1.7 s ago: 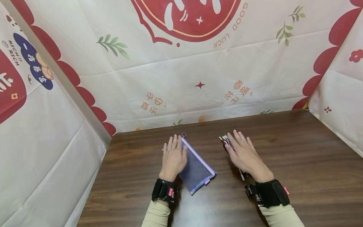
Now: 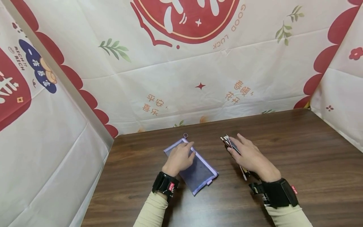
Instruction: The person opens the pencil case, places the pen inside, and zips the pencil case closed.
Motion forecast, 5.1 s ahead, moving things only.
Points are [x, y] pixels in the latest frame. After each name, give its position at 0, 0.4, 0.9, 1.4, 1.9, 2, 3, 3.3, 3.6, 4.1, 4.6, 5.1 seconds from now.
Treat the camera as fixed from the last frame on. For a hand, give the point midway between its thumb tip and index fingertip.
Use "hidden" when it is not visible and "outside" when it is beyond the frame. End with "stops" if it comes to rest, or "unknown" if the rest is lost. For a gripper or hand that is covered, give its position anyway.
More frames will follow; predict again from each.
left hand: [200, 147] [197, 145] [197, 145] [201, 151] [203, 152] [203, 152] [199, 154] stops
right hand: [236, 143] [236, 145] [238, 145] [234, 147] [234, 148] [234, 148] [234, 148] [234, 148] [234, 149] [235, 149] [235, 151] [238, 154]

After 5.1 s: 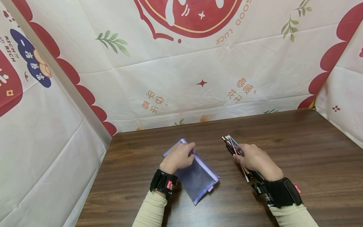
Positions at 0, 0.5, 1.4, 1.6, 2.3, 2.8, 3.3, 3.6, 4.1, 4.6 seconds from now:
pink pencil: [239, 158] [239, 158] [238, 158] [237, 157] [228, 156] [222, 157] [217, 156] [213, 159] [210, 162] [208, 164]
right hand: [240, 154] [242, 157] [244, 160] [243, 159] [233, 158] [228, 158] [223, 157] [220, 159] [216, 162] [215, 164]

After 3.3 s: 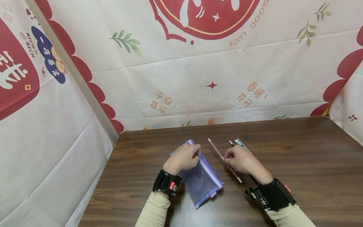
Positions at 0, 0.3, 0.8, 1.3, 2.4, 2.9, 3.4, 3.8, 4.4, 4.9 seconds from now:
pink pencil: [225, 160] [221, 163] [218, 165] [216, 168] [211, 166] [208, 165] [207, 165] [205, 166] hidden hidden
right hand: [231, 161] [228, 163] [224, 166] [223, 168] [218, 167] [215, 166] [214, 166] [212, 166] stops

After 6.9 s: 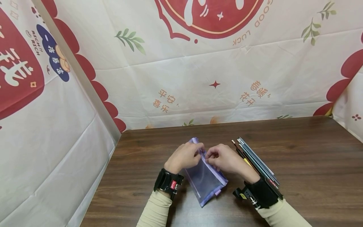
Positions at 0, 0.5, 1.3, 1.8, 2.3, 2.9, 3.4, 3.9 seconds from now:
right hand: [213, 161] [213, 161] [235, 154] [247, 154] [249, 160] [251, 162] [248, 165] [248, 165]

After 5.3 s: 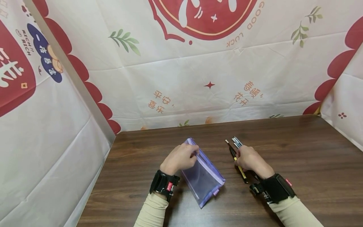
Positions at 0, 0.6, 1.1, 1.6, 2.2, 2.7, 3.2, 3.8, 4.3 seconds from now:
yellow and black pen: [238, 165] [238, 165] [235, 163] [231, 160] [228, 159] [226, 156] [224, 155] [219, 157] [217, 159]
right hand: [243, 163] [242, 162] [239, 161] [235, 157] [231, 155] [230, 153] [228, 152] [224, 155] [221, 156]

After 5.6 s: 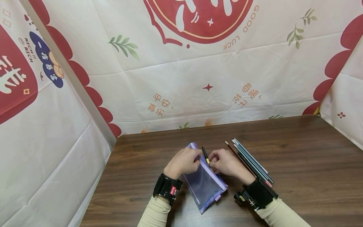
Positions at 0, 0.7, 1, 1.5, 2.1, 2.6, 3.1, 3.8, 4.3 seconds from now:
yellow and black pen: [210, 165] [209, 167] [208, 166] [201, 178] [190, 184] stops
right hand: [215, 163] [214, 165] [214, 165] [214, 165] [214, 165] [215, 164] [222, 158] [234, 150] [238, 150]

